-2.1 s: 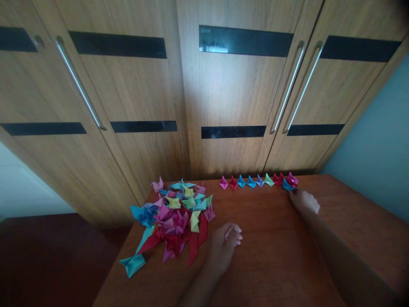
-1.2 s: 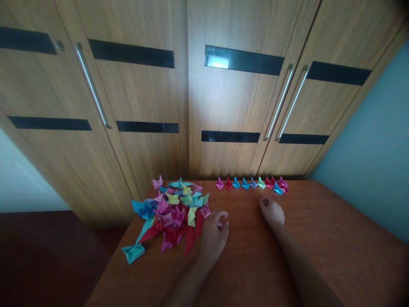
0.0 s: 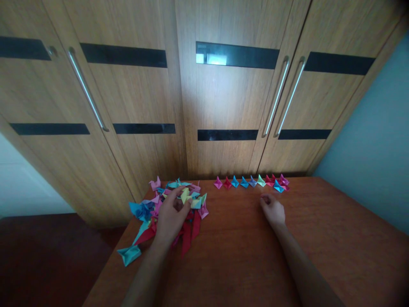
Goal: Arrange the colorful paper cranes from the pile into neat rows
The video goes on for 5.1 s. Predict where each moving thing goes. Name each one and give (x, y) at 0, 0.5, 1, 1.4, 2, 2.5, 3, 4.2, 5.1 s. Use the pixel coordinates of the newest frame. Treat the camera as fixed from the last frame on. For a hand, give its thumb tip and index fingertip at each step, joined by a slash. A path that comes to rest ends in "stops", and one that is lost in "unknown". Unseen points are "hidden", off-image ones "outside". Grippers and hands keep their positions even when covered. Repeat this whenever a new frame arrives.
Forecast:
yellow paper crane: (185, 195) (215, 209) (219, 214) (276, 183) (270, 187) stops
red paper crane: hidden hidden hidden hidden hidden hidden hidden (240, 201) (265, 191)
left hand: (191, 199)/(187, 187) (216, 212)/(212, 203) (215, 212)/(217, 209) (226, 225)/(229, 220) (222, 221)/(223, 214) (222, 225)/(225, 217) (180, 234)/(177, 224) (229, 203)/(233, 201) (232, 224)/(234, 222)
right hand: (263, 200)/(261, 197) (225, 219)/(223, 214) (226, 216)/(225, 219) (280, 189)/(278, 194) (273, 191)/(275, 193) (271, 193)/(274, 195) (269, 196)/(271, 200) (258, 200)/(256, 199) (267, 192)/(267, 196)

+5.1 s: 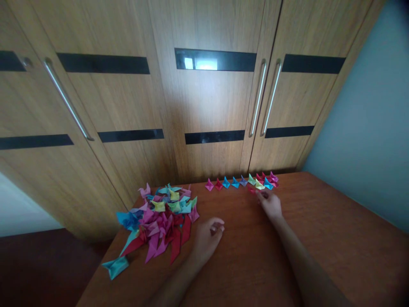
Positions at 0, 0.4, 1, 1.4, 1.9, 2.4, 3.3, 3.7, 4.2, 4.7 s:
crimson paper crane: hidden hidden hidden hidden hidden hidden (230, 205) (230, 205) (244, 190) (242, 190)
left hand: (221, 227)/(224, 225) (220, 236)/(226, 233) (220, 237)/(226, 233) (216, 234)/(222, 230) (167, 241)/(167, 235) (164, 240)/(168, 233) (223, 202)/(226, 199) (226, 204)/(226, 201) (223, 226)/(227, 220) (222, 228)/(228, 219)
right hand: (256, 191)/(257, 195) (253, 192)/(256, 193) (252, 191)/(256, 191) (246, 199)/(246, 203) (224, 216)/(223, 219) (224, 216)/(223, 218) (234, 203)/(234, 204) (234, 205)/(233, 207) (248, 194)/(249, 193) (246, 192)/(248, 193)

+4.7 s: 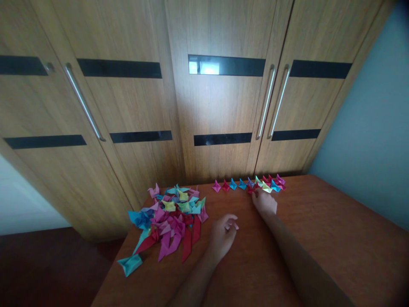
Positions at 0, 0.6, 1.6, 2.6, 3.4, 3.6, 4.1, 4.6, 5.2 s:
magenta paper crane: hidden hidden hidden (197, 217) (228, 211) (235, 204) (244, 194) (243, 191) (242, 190)
left hand: (233, 228)/(238, 220) (232, 228)/(238, 220) (191, 225)/(191, 220) (190, 218)/(193, 215) (221, 214)/(225, 205) (221, 219)/(223, 212) (222, 223)/(227, 217) stops
right hand: (254, 193)/(255, 194) (253, 195)/(255, 196) (245, 209)/(247, 213) (245, 210)/(245, 213) (235, 210)/(235, 212) (240, 206)/(239, 209) (246, 197)/(248, 199) (245, 195)/(248, 197) (248, 197)/(249, 197)

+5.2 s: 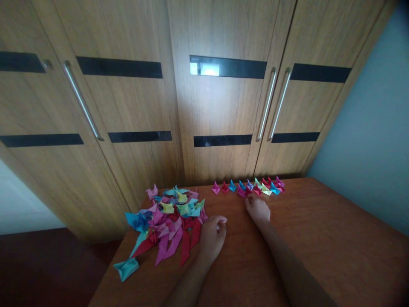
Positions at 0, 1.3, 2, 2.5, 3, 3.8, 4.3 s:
light pink paper crane: (203, 217) (203, 217) (205, 216) (225, 215) (235, 206) (234, 197) (234, 193)
left hand: (222, 225)/(227, 222) (183, 227)/(186, 222) (203, 223)/(205, 220) (215, 219)/(221, 217) (229, 210)/(231, 205) (235, 199)/(236, 200) (235, 194)/(237, 195)
right hand: (247, 199)/(249, 199) (246, 206)/(245, 208) (246, 206)/(245, 208) (234, 213)/(230, 210) (243, 204)/(241, 206) stops

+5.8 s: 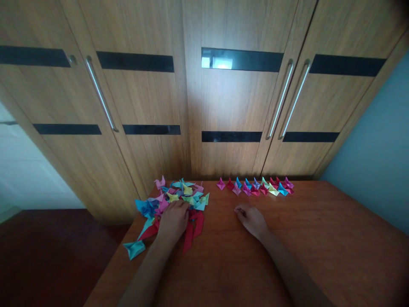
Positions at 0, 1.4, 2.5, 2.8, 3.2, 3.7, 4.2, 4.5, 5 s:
red paper crane: hidden (217, 222) (228, 202) (227, 194) (227, 190) stops
left hand: (186, 212)/(190, 212) (210, 220)/(215, 216) (222, 205)/(224, 204) (228, 194)/(227, 197) (231, 193)/(229, 195) (231, 192)/(230, 193) (219, 224)/(223, 226) (209, 231)/(215, 233) (195, 215)/(198, 207)
right hand: (239, 212)/(235, 213) (223, 219)/(223, 221) (247, 205)/(244, 206) (246, 205)/(244, 206) (246, 205)/(243, 206) (246, 205)/(243, 206) (245, 206)/(242, 207) stops

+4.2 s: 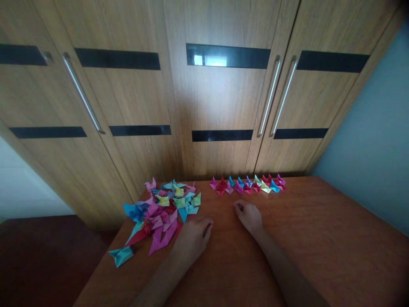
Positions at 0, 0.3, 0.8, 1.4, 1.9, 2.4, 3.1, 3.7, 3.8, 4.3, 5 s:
pale turquoise paper crane: (192, 208) (192, 208) (192, 208) (199, 206) (206, 205) (217, 217) (217, 216) (216, 209) (216, 205) (217, 198) (218, 197)
left hand: (209, 226)/(214, 227) (200, 234)/(205, 235) (185, 218)/(189, 209) (199, 211)/(199, 207) (201, 213)/(206, 212) (208, 220)/(215, 220) (210, 217)/(212, 213) (212, 215)/(216, 215) (212, 211)/(216, 211) (215, 198)/(216, 200) (217, 200)/(217, 201)
right hand: (237, 206)/(235, 207) (237, 208)/(233, 208) (236, 208)/(233, 208) (237, 208)/(234, 208) (236, 208)/(233, 209) (222, 214)/(221, 213) (222, 213)/(222, 217) (234, 207)/(229, 209) stops

